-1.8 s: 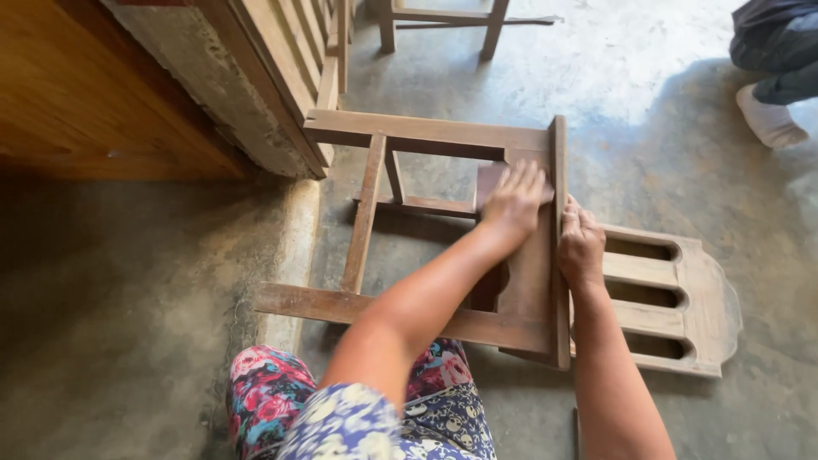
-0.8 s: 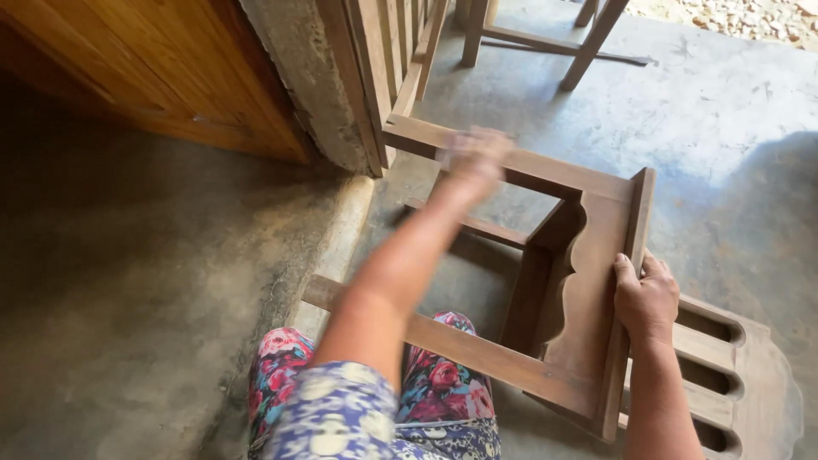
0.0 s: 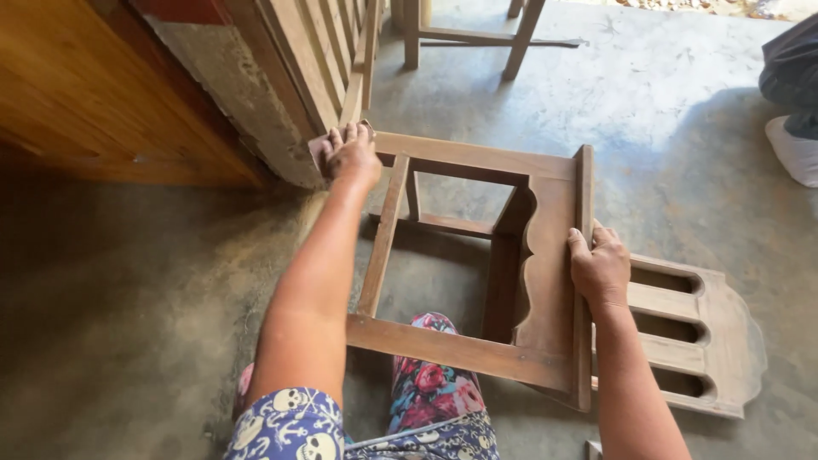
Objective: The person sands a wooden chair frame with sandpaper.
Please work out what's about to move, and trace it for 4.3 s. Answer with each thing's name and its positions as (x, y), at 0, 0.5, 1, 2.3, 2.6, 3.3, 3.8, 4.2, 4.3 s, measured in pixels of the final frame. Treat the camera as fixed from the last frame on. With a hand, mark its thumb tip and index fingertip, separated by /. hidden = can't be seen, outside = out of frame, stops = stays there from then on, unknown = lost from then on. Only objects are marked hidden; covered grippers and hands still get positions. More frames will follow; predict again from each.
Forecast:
reddish-brown sandpaper pad: (332, 151) (401, 152) (520, 173) (522, 182) (510, 231) (517, 224) (518, 257) (512, 286) (524, 234)
left hand: (373, 139)/(367, 128) (425, 148)/(434, 138) (541, 185)/(549, 163) (555, 203)/(560, 179) (541, 247)/(556, 223) (541, 245)/(558, 222) (546, 287)/(564, 262) (538, 310)/(562, 289) (550, 260)/(566, 235)
right hand: (567, 234)/(582, 219) (567, 242)/(581, 226) (565, 234)/(580, 219) (565, 232)/(580, 217) (579, 225)/(574, 215) (584, 232)/(581, 220) (588, 238)/(589, 223) (585, 326)/(577, 306) (591, 327)/(585, 307)

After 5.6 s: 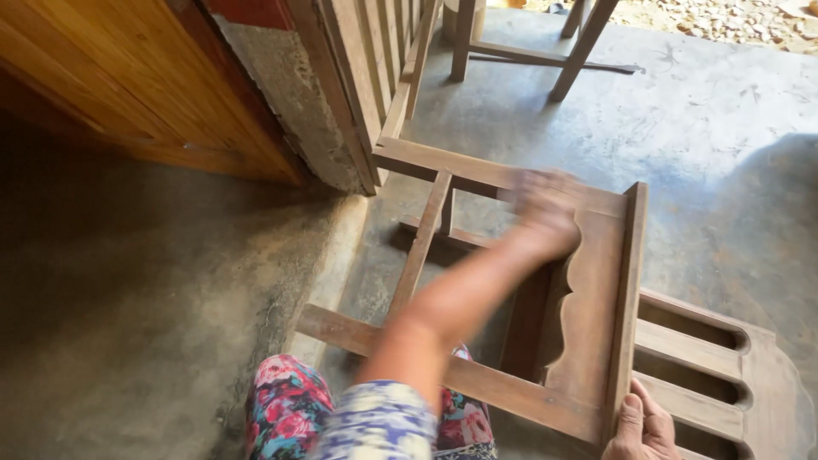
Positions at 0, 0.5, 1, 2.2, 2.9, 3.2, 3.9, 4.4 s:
reddish-brown sandpaper pad: (533, 192) (384, 161) (397, 165) (533, 384) (501, 393) (346, 342) (422, 389) (407, 373)
left hand: (544, 187)/(539, 174) (434, 153)/(428, 134) (446, 154)/(448, 163) (557, 429)/(587, 406) (528, 426)/(548, 397) (399, 365)/(392, 330) (456, 397)/(458, 381) (455, 381)/(450, 362)
right hand: (634, 399)/(634, 385) (624, 395)/(641, 386) (616, 400)/(635, 383) (640, 389)/(630, 377) (609, 373)/(621, 376) (613, 376)/(621, 375) (614, 367)/(629, 373) (618, 371)/(619, 370)

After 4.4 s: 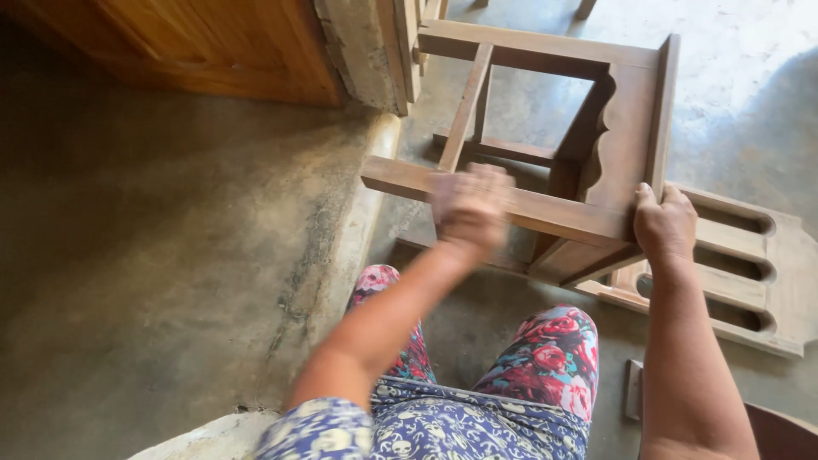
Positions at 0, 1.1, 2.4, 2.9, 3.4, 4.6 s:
reddish-brown sandpaper pad: (460, 195) (349, 192) (365, 202) (385, 191) (515, 203) (346, 186)
left hand: (505, 194)/(499, 181) (393, 179)/(390, 171) (413, 195)/(413, 174) (430, 189)/(422, 171) (547, 220)/(561, 198) (387, 173)/(391, 156)
right hand: (650, 188)/(649, 197) (640, 187)/(655, 179) (642, 189)/(657, 182) (638, 189)/(647, 186) (654, 186)/(655, 187) (651, 192)/(658, 186)

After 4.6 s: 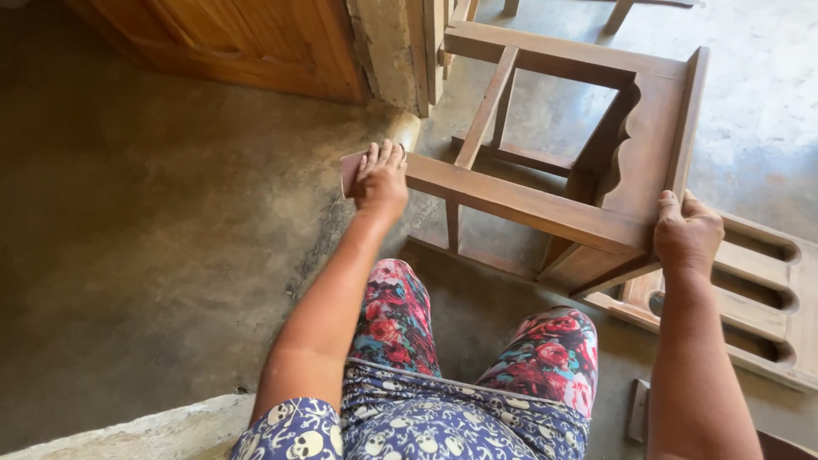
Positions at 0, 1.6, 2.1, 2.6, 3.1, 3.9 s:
reddish-brown sandpaper pad: (364, 171) (579, 224) (481, 201) (374, 172) (366, 179) (420, 183)
left hand: (405, 160)/(410, 145) (620, 257)/(630, 223) (522, 200)/(520, 190) (427, 170)/(419, 155) (415, 171)/(411, 160) (460, 185)/(444, 162)
right hand: (668, 195)/(676, 191) (663, 196)/(676, 191) (662, 199)/(676, 193) (660, 196)/(675, 192) (659, 192)/(662, 187) (645, 189)/(678, 192)

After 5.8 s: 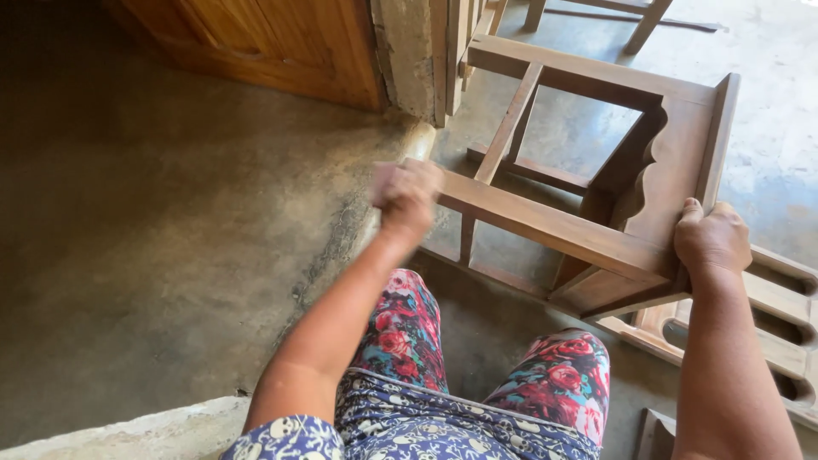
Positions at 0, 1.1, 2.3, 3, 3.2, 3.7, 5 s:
reddish-brown sandpaper pad: (395, 184) (465, 197) (391, 191) (507, 214) (618, 255) (418, 173) (460, 173)
left hand: (426, 186)/(436, 172) (491, 181)/(486, 178) (444, 189)/(443, 182) (554, 229)/(553, 211) (665, 291)/(676, 263) (448, 184)/(451, 151) (495, 186)/(508, 164)
right hand: (694, 199)/(699, 225) (695, 201)/(694, 221) (695, 204)/(696, 223) (712, 205)/(706, 203) (709, 206)/(712, 204) (685, 209)/(719, 203) (693, 220)/(715, 204)

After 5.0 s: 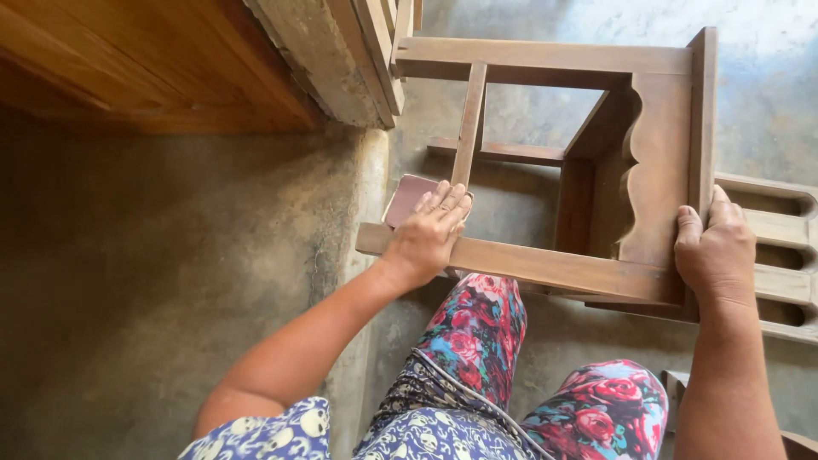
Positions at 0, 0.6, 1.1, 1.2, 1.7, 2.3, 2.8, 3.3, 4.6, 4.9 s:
reddish-brown sandpaper pad: (419, 206) (424, 207) (493, 108) (499, 134) (484, 196) (471, 148) (498, 51) (474, 73) (484, 68) (462, 180)
left hand: (462, 214)/(471, 184) (466, 223)/(474, 190) (458, 72)/(484, 66) (453, 102)/(480, 91) (443, 169)/(430, 139) (420, 179)/(397, 143) (414, 176)/(392, 142) (410, 176)/(390, 143) (418, 170)/(396, 138) (419, 170)/(399, 138)
right hand: (689, 211)/(711, 186) (688, 213)/(715, 188) (672, 196)/(725, 160) (610, 181)/(641, 136) (454, 233)/(454, 192) (457, 186)/(444, 144) (459, 89)/(464, 55) (456, 114)/(446, 78) (455, 104)/(458, 67) (442, 218)/(443, 174)

